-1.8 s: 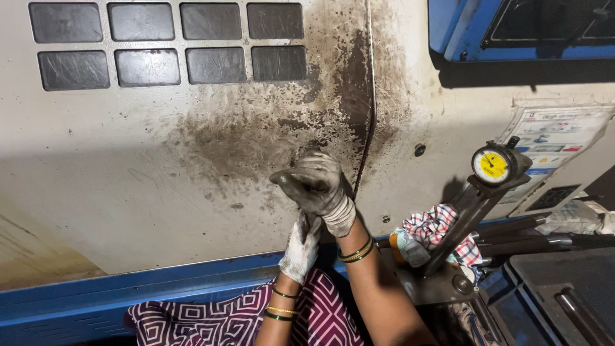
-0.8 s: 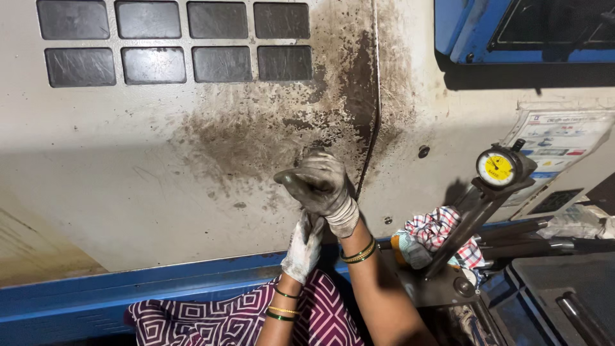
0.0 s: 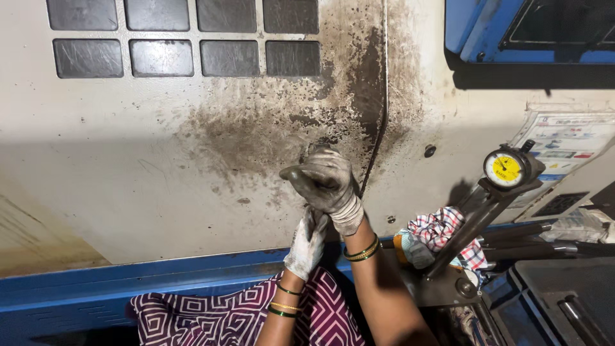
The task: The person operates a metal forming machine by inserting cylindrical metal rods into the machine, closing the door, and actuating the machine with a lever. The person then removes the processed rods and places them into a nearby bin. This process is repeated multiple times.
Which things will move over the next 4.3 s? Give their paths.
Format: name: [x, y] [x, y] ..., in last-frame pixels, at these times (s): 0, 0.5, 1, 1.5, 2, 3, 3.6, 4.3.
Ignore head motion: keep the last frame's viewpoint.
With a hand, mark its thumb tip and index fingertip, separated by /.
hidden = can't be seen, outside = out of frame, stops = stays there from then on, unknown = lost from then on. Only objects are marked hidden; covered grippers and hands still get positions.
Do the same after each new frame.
left hand: [321, 228]/[313, 205] [320, 228]/[311, 205] [323, 224]/[318, 205] [321, 225]/[311, 206] [320, 227]/[312, 206] [321, 226]/[312, 203] [322, 227]/[315, 205] [329, 221]/[327, 206]

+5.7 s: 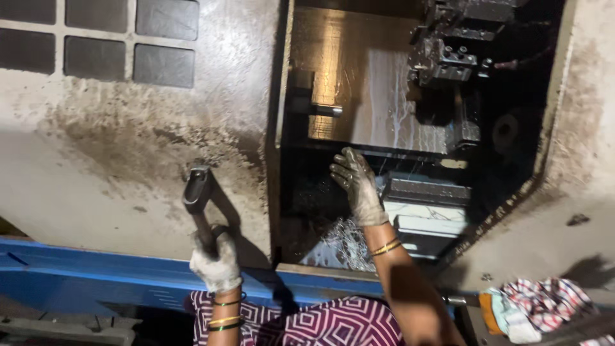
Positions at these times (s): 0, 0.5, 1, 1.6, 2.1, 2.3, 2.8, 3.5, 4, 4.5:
sliding machine door with grid window and handle: [101, 130] [79, 134] [73, 138] [87, 138] [107, 147] [115, 144] [175, 164] [239, 186] [265, 197] [265, 202]
metal rod with shiny machined end: [322, 110] [341, 112] [353, 116] [390, 160] [393, 238] [406, 246] [469, 284] outside outside outside
left hand: [219, 226]/[214, 231] [203, 231]/[192, 227] [195, 231]/[186, 229] [180, 225]/[172, 223] [182, 220]/[178, 220] [189, 219]/[185, 218] [214, 218]/[205, 211] [249, 213]/[225, 205] [242, 216]/[246, 215] [242, 220]/[241, 216]
right hand: [352, 155]/[344, 150] [341, 105]/[331, 109] [364, 108]/[356, 109] [413, 149]/[415, 148] [391, 227]/[399, 216] [398, 237]/[402, 229] [453, 265]/[458, 248] outside outside outside

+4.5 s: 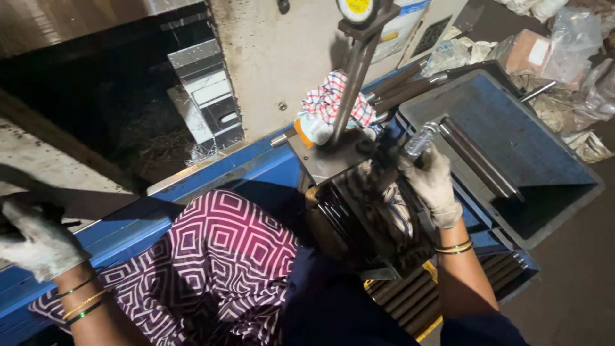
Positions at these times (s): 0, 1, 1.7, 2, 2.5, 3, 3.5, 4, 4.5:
sliding machine door with grid window and handle: [38, 178] [16, 168] [38, 177] [32, 177] [37, 181] [30, 184] outside outside outside
metal rod with shiny machined end: [404, 159] [385, 144] [438, 160] [418, 182] [421, 182] [427, 144] [350, 130] [337, 121] [345, 125]
left hand: [14, 213]/[15, 211] [33, 217]/outside [23, 210]/[32, 210] [17, 212]/[33, 213] [8, 218]/[39, 210] [8, 217]/[33, 214] [16, 222]/outside [19, 219]/[1, 217] [28, 208]/[19, 211]
right hand: [402, 157]/[409, 149] [370, 144]/[375, 135] [431, 135]/[429, 144] [409, 170]/[413, 168] [412, 167]/[415, 166] [421, 127]/[422, 128] [335, 111]/[335, 116] [315, 113]/[315, 107] [316, 144]/[319, 138]

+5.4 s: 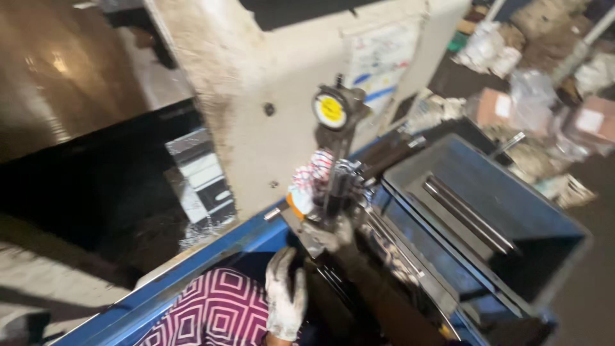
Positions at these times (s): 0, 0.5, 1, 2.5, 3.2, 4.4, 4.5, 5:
dark metal rod with unmachined end: hidden hidden hidden [497, 208] [413, 210] [167, 238] [164, 213] [157, 162]
left hand: [300, 269]/[293, 251] [293, 276]/[291, 259] [297, 278]/[296, 265] [434, 274]/[439, 254] [400, 271]/[394, 258] outside outside outside
right hand: [336, 208]/[315, 210] [327, 200]/[310, 203] [404, 216]/[401, 197] [475, 197]/[479, 194] [429, 148]/[401, 127] [130, 234]/[117, 231] [137, 242]/[114, 221] [117, 158]/[129, 155]

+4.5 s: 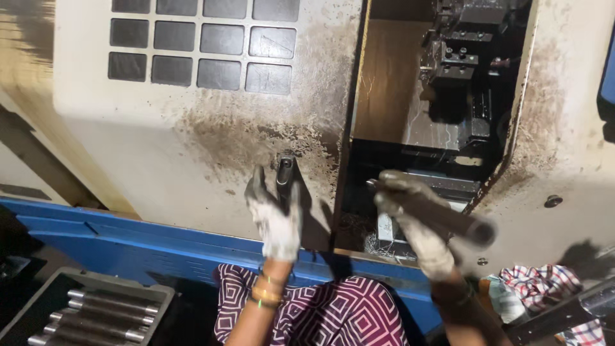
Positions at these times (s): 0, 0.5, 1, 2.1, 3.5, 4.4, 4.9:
sliding machine door with grid window and handle: [195, 127] [190, 103] [199, 65] [221, 52] [227, 62] [258, 60] [256, 70]
dark metal rod with unmachined end: [432, 211] [422, 168] [403, 130] [377, 112] [351, 108] [359, 101] [360, 105]
left hand: [292, 187]/[261, 168] [280, 177]/[265, 167] [232, 166]/[216, 159] [229, 159]/[213, 155] [226, 161]/[211, 159] [237, 163]/[229, 167] [237, 170]/[227, 170]
right hand: [401, 218]/[397, 195] [398, 151]/[406, 152] [395, 109]/[396, 107] [364, 95]/[358, 96] [351, 119]/[372, 104] [363, 89]/[361, 94] [367, 91]/[363, 98]

